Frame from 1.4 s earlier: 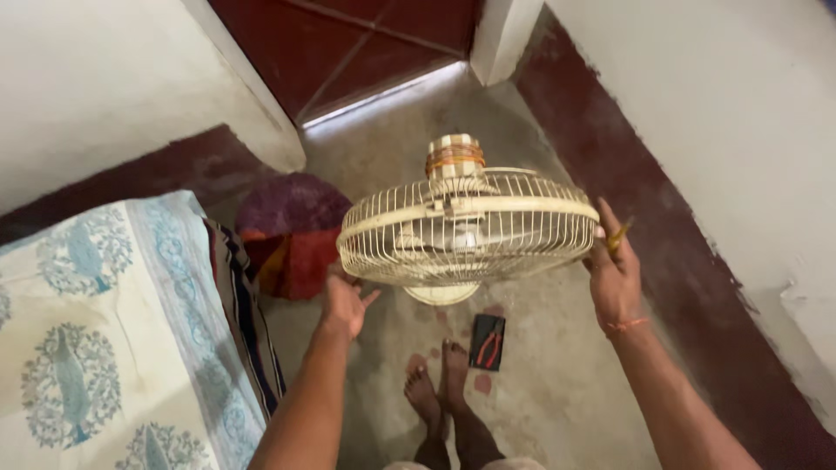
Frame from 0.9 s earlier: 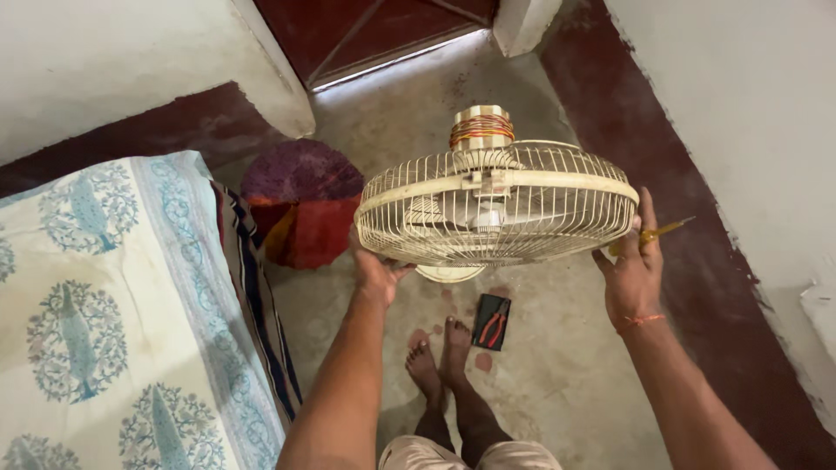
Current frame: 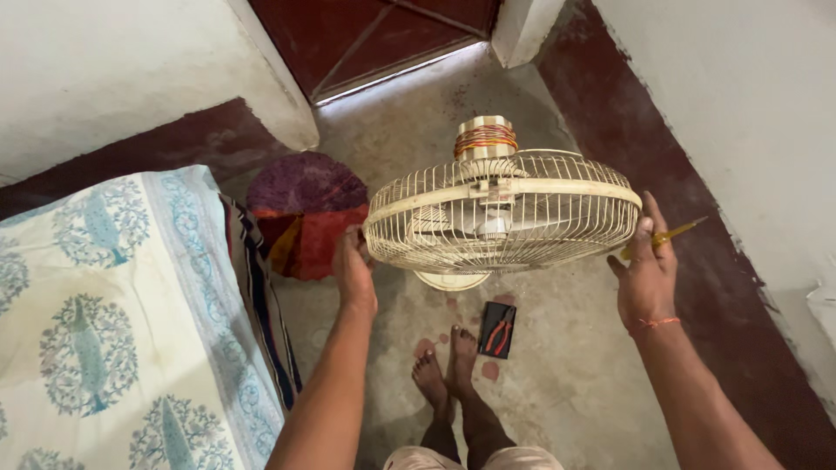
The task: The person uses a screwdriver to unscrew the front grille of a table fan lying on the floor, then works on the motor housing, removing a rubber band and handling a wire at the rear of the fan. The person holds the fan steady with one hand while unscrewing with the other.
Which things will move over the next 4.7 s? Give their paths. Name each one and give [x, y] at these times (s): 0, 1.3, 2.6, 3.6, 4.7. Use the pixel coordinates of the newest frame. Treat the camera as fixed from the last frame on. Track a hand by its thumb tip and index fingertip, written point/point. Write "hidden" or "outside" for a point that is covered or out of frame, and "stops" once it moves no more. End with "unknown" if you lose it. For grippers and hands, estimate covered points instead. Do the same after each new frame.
cream fan with wire grille: [494, 217] [487, 216] [487, 216] [487, 214] [483, 235]
yellow-handled screwdriver: [664, 236] [628, 227] [622, 232] [615, 223] [577, 220]
left hand: [348, 233]/[367, 229] [434, 237]/[404, 181] [414, 211]/[365, 183] [400, 209]/[369, 196] [350, 198]/[434, 151]
right hand: [646, 220]/[648, 195] [610, 227]/[622, 183] [605, 230]/[627, 184] [608, 223]/[614, 174] [554, 214]/[527, 174]

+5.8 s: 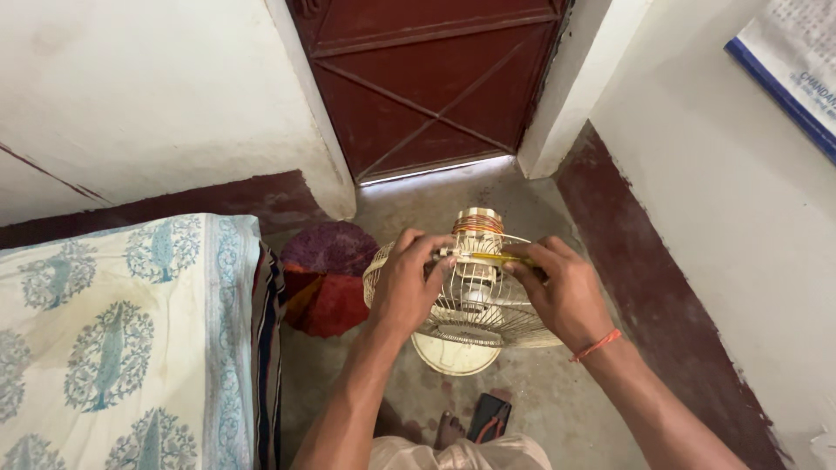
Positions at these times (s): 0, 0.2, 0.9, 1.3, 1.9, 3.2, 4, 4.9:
right hand: [509, 268]/[508, 249] [507, 264]/[506, 244] [508, 259]/[505, 242] [504, 258]/[508, 243] [495, 257]/[505, 240] [495, 258]/[504, 240] [502, 260]/[514, 233] [504, 256]/[513, 239]

